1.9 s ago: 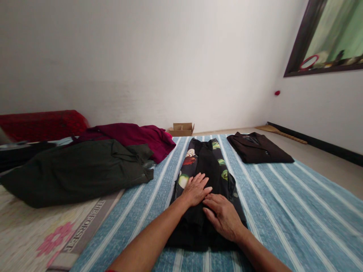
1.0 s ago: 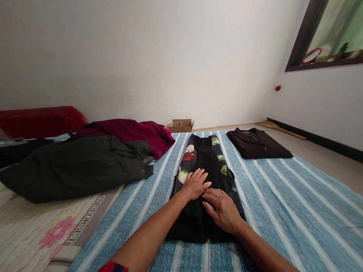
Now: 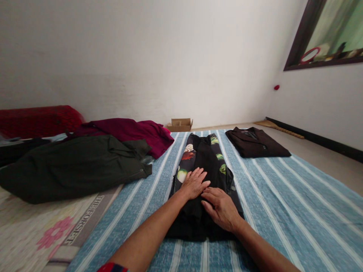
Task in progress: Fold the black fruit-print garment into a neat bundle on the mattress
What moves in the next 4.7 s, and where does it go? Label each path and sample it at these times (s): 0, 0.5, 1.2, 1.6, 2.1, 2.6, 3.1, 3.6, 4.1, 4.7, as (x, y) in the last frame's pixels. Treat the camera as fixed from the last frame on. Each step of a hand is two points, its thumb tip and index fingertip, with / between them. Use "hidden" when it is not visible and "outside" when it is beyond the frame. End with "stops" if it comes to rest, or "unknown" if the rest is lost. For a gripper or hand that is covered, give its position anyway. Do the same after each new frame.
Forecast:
black fruit-print jacket: (210, 176) (210, 176) (210, 176) (210, 176) (210, 176) (210, 176) (210, 176) (210, 176) (205, 181) (203, 178)
right hand: (203, 202)/(199, 199) (203, 203)/(199, 201) (203, 203)/(199, 199) (203, 202)/(199, 201) (203, 203)/(199, 200) (203, 203)/(199, 199) (233, 176)/(222, 178) (246, 172)/(234, 174) (242, 190)/(239, 191) (241, 191)/(238, 193)

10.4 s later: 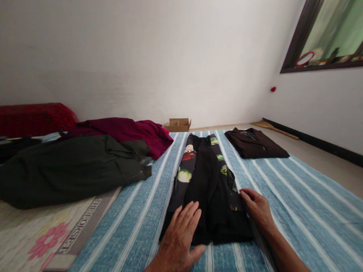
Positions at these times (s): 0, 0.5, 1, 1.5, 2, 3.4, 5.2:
black fruit-print jacket: (206, 178) (206, 178) (206, 179) (206, 178) (206, 178) (207, 179) (215, 204)
left hand: (195, 242)/(203, 212) (195, 243)/(203, 212) (195, 242)/(203, 212) (194, 243)/(203, 212) (195, 243)/(203, 211) (192, 244)/(203, 212) outside/(210, 248)
right hand: (241, 192)/(238, 193) (241, 192)/(238, 193) (241, 192)/(237, 194) (241, 192)/(238, 193) (241, 192)/(238, 193) (207, 238)/(197, 223) outside/(221, 257)

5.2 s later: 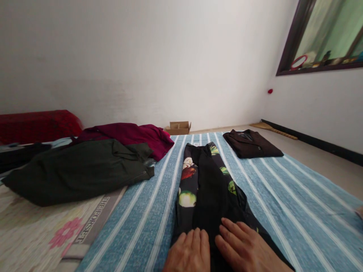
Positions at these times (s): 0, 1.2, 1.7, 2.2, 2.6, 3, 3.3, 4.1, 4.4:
black fruit-print jacket: (211, 198) (204, 165) (202, 162) (203, 162) (205, 162) (205, 160) (207, 163) (206, 167) (205, 166)
right hand: (227, 254)/(215, 240) (213, 158)/(209, 162) (201, 139)/(200, 141) unknown

